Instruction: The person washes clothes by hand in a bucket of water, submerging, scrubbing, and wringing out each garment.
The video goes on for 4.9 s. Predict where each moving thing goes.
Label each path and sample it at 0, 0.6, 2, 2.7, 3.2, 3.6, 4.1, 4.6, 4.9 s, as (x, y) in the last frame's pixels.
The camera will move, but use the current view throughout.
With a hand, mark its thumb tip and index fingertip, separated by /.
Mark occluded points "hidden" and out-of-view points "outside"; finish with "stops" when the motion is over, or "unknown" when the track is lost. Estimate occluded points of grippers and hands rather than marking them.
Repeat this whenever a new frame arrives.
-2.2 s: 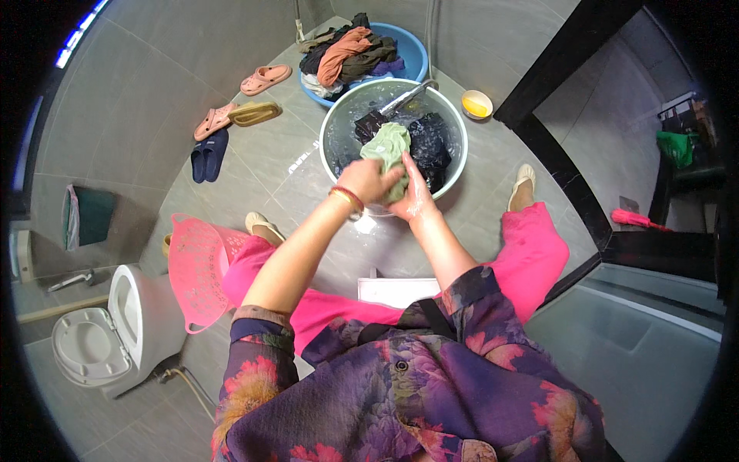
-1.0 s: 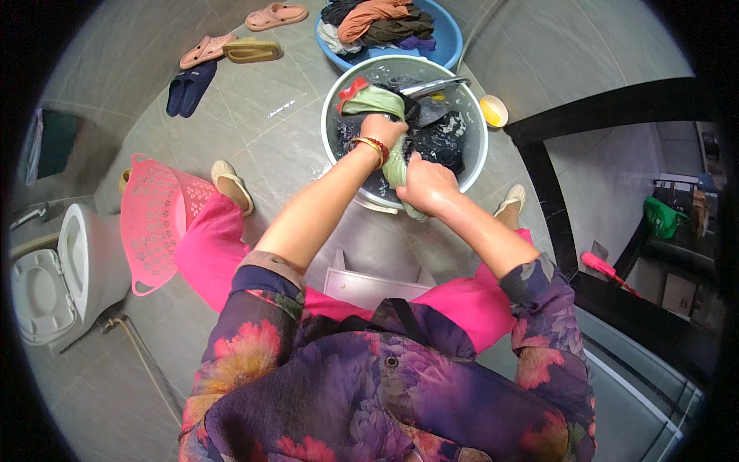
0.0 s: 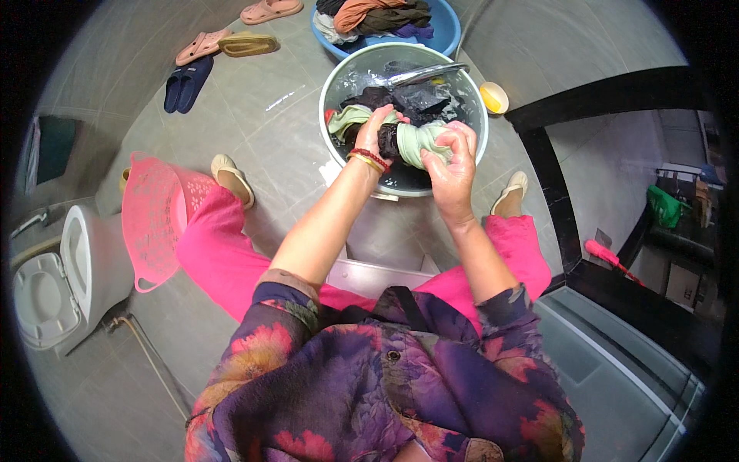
light green garment with black and red trim: (398, 139) (408, 146) (401, 145) (442, 200) (458, 200) (424, 222) (413, 215) (419, 236) (421, 250)
left hand: (389, 102)/(394, 110) (395, 121)/(404, 120) (424, 154)/(415, 152) (432, 184)/(414, 177) (372, 151)/(404, 139) (430, 152)/(438, 125) (397, 115)/(448, 116) (394, 142)/(427, 142) (449, 159)/(443, 174)
right hand: (430, 152)/(443, 142) (458, 160)/(439, 162) (373, 220)/(377, 214) (435, 182)/(429, 169) (487, 166)/(446, 149) (413, 185)/(396, 191) (413, 167)/(377, 181) (436, 179)/(383, 179) (409, 200)/(393, 209)

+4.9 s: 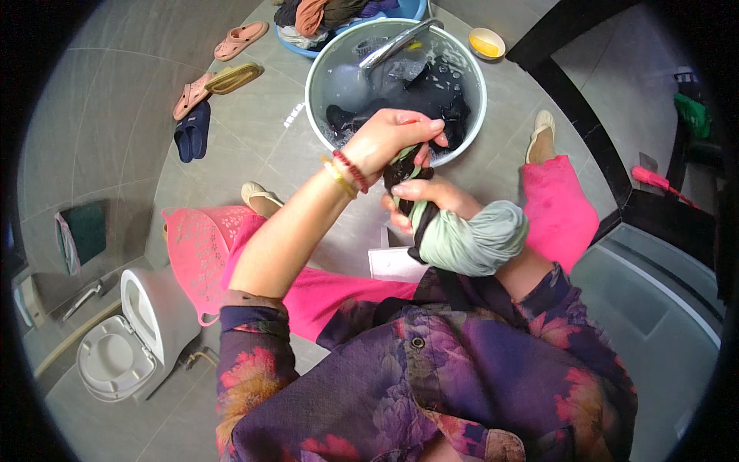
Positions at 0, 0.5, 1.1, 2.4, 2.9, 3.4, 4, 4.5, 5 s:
light green garment with black and red trim: (439, 225) (430, 221) outside (318, 6) stops
grey garment with yellow drawstring: (404, 69) (404, 69) hidden (401, 117) (392, 108) (408, 109) (406, 122) (408, 117) (401, 114)
left hand: (435, 122)/(436, 140) (431, 132)/(424, 138) (350, 115)/(353, 110) (391, 106)/(381, 85) (365, 92)/(351, 66) (392, 124)/(381, 97) (369, 148)/(353, 137) (383, 126)/(366, 102) (450, 117)/(434, 105)
right hand: (403, 179)/(392, 194) (389, 177)/(391, 169) outside (420, 157)/(420, 149) (432, 144)/(434, 139) (438, 117)/(435, 89) (454, 116)/(454, 105) (441, 107)/(433, 97) (426, 81)/(412, 86)

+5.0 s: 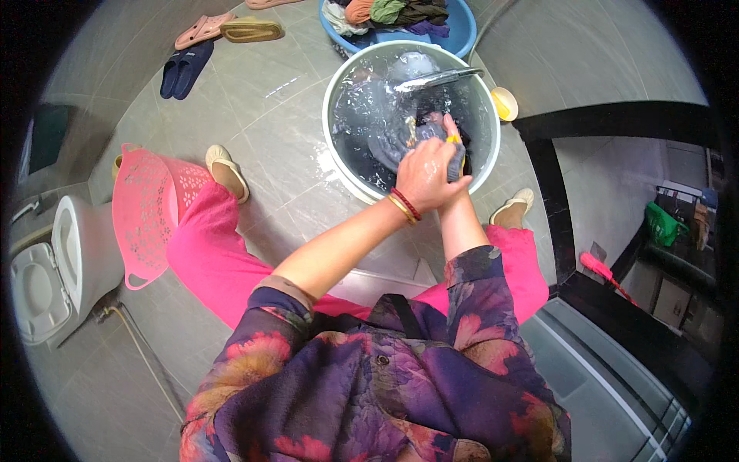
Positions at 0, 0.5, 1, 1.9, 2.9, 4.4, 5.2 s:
grey garment with yellow drawstring: (413, 144) (405, 148) (428, 129) (425, 132) (411, 139) (438, 119) (395, 135)
left hand: (461, 170)/(452, 152) (401, 139)/(382, 119) (431, 86)/(415, 66) (445, 153)/(429, 118) (412, 118)/(382, 106) (456, 136)/(448, 122) (412, 90)/(400, 86)
right hand: (451, 125)/(435, 123) (422, 158)/(432, 142) (492, 120)/(484, 104) (464, 144)/(418, 159) (385, 155)/(395, 150) (453, 111)/(437, 110) (458, 142)/(436, 151)

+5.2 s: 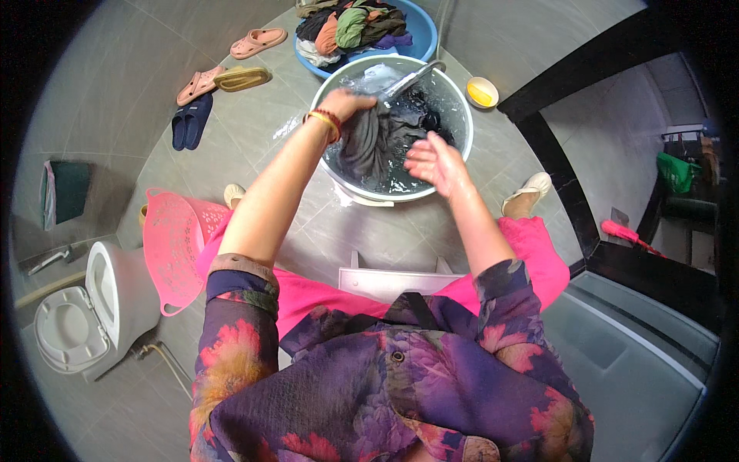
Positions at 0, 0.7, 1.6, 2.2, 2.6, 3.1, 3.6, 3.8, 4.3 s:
grey garment with yellow drawstring: (369, 141) (379, 132) (377, 153) (391, 156) (374, 145) (386, 157) (406, 160) (435, 198) (402, 150)
left hand: (372, 99)/(365, 99) (402, 159)/(394, 153) (373, 105)/(367, 87) (383, 109)/(373, 96) (316, 121)/(374, 98) (390, 123)/(376, 103) (407, 125)/(387, 101) (444, 198)/(463, 165) (377, 120)/(375, 115)
right hand: (425, 132)/(412, 146) (408, 130)/(383, 132) (375, 173)/(369, 169) (401, 166)/(385, 154) (419, 150)/(360, 140) (384, 186)/(401, 157) (429, 159)/(409, 163) (421, 202)/(402, 210) (432, 145)/(443, 131)

